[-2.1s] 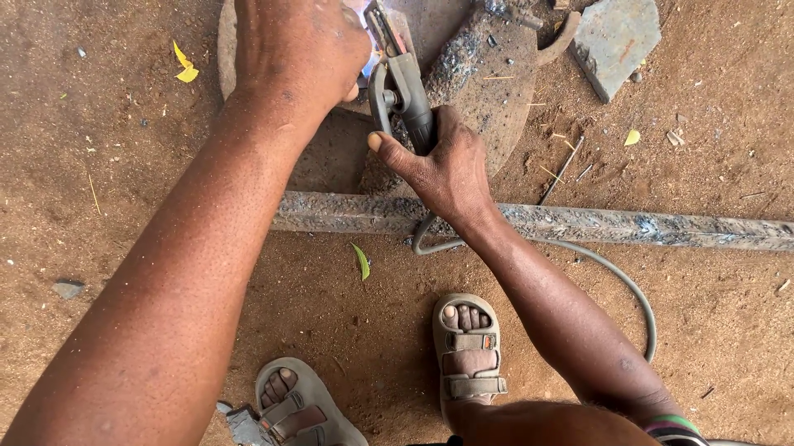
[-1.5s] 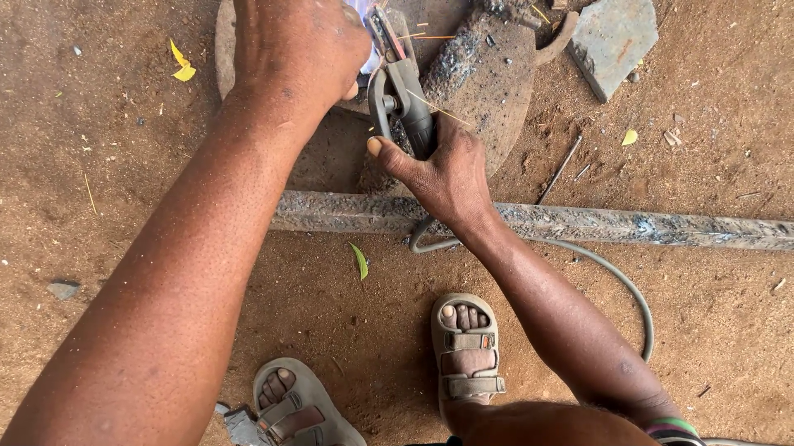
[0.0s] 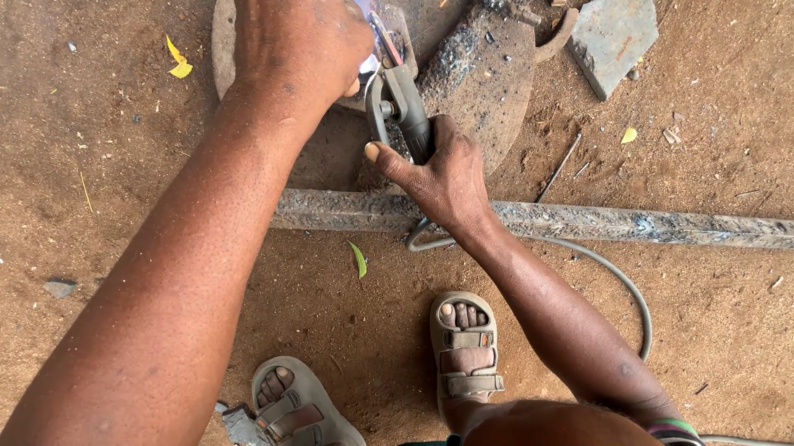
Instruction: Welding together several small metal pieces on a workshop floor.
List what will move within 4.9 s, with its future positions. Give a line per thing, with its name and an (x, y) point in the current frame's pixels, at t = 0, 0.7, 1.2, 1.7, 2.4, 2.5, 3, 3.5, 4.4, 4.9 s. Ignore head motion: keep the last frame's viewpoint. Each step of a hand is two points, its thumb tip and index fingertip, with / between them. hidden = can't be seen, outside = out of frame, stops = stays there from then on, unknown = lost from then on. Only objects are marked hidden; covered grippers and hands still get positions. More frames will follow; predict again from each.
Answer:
electrode holder with cable: (401, 94) (494, 106) (562, 230) (482, 339) (304, 294) (291, 283) (346, 260) (352, 260) (347, 267) (302, 253)
steel axe head: (367, 59) (356, 56) (200, 129) (22, 213) outside outside outside (21, 311) (28, 309) (28, 309)
short welding rod stub: hidden (460, 10) hidden hidden hidden hidden (146, 329) stops
right hand: (372, 154)/(421, 151) (480, 163)/(473, 148) (595, 299)/(551, 254) (507, 426)/(491, 302) (316, 340)/(330, 309) (311, 327)/(327, 303) (342, 294)/(369, 277) (343, 304)/(383, 280) (342, 311)/(377, 281) (270, 329)/(293, 294)

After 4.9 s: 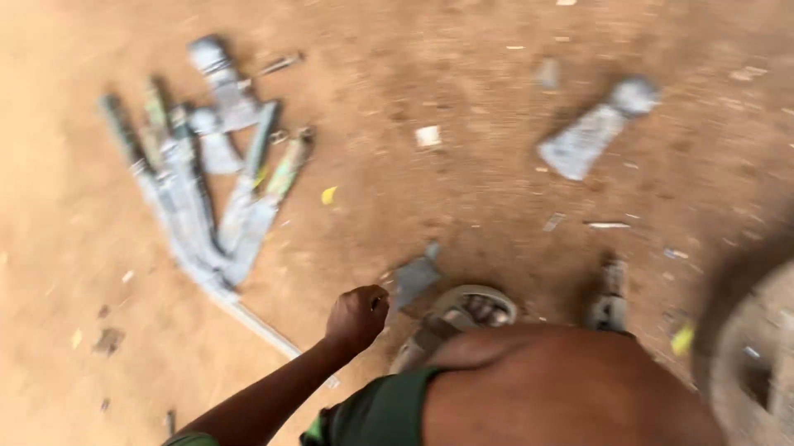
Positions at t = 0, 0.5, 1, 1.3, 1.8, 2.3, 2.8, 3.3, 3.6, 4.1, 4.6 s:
electrode holder with cable: (609, 307) (566, 277) (590, 334) (555, 312) (554, 313) (545, 301) (561, 303) (561, 302) (556, 302) stops
long welding rod: (275, 339) (275, 339) (243, 282) (403, 216) (514, 221) (479, 230) (477, 225) (473, 228) stops
left hand: (385, 299)/(385, 298) (242, 333)/(244, 341) (242, 280)/(223, 275) (386, 220)/(391, 203) (489, 228)/(486, 220) (469, 232)/(474, 228) (462, 237)/(473, 232) (467, 242)/(478, 236) (468, 236)/(475, 233) (463, 237)/(476, 231) (456, 234)/(467, 229)
right hand: (491, 281)/(513, 277) (436, 297)/(452, 289) (476, 309)/(494, 303) (533, 334)/(549, 333) (546, 313)/(531, 327) (526, 321)/(541, 322) (550, 327)/(542, 324) (552, 326)/(539, 321) (545, 326)/(537, 323) (541, 326)/(531, 321) (538, 323)/(527, 321)

